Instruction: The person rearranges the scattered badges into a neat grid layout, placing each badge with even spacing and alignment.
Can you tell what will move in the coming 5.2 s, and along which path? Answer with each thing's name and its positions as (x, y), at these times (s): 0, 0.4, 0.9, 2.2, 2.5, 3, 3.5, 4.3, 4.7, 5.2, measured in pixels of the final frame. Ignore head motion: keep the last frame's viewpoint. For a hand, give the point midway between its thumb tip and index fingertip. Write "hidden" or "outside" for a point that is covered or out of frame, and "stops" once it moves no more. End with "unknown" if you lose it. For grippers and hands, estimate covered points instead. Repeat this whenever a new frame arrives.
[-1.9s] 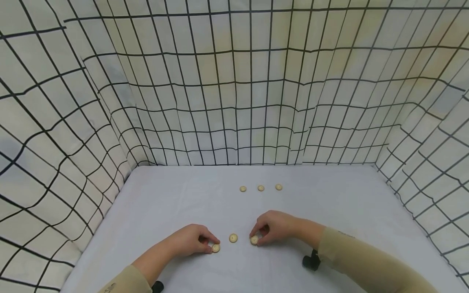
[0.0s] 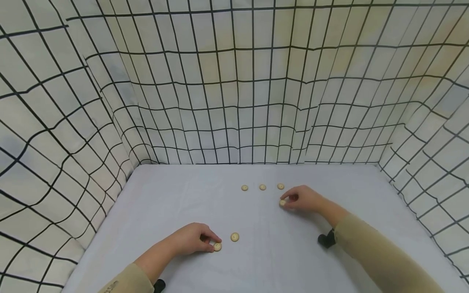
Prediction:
right hand: (273, 203) (274, 200) (274, 199) (274, 197) (274, 196) (274, 198) (266, 201) (243, 219) (231, 229) (225, 237)

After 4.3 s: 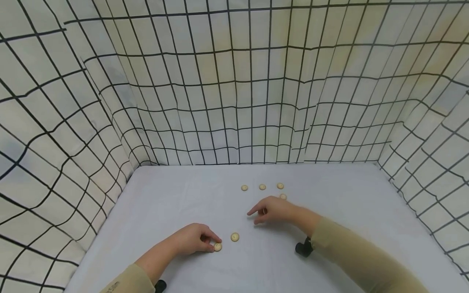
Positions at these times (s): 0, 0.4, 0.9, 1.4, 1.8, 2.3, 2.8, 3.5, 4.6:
round cream badge: (234, 237) (234, 237) (234, 237) (235, 237) (235, 238) (236, 233) (241, 226) (255, 207) (264, 195)
right hand: (242, 219) (230, 229) (225, 237) (226, 237) (225, 237) (227, 233) (231, 226) (245, 207) (254, 195)

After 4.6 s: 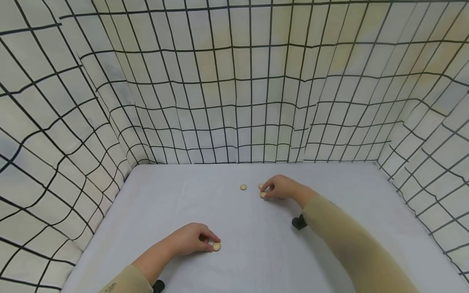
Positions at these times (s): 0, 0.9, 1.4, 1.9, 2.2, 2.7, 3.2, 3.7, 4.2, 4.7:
right hand: (253, 195) (252, 197) (252, 197) (252, 197) (252, 195) (261, 193) (272, 193) stops

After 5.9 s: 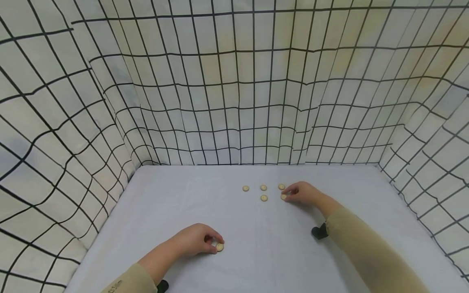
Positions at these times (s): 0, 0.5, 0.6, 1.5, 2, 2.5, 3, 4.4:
round cream badge: (220, 247) (220, 246) (220, 245) (230, 218) (237, 208) (237, 201) (246, 199) (247, 199)
left hand: (212, 247) (212, 246) (213, 245) (222, 218) (230, 207) (230, 201) (237, 199) (239, 198)

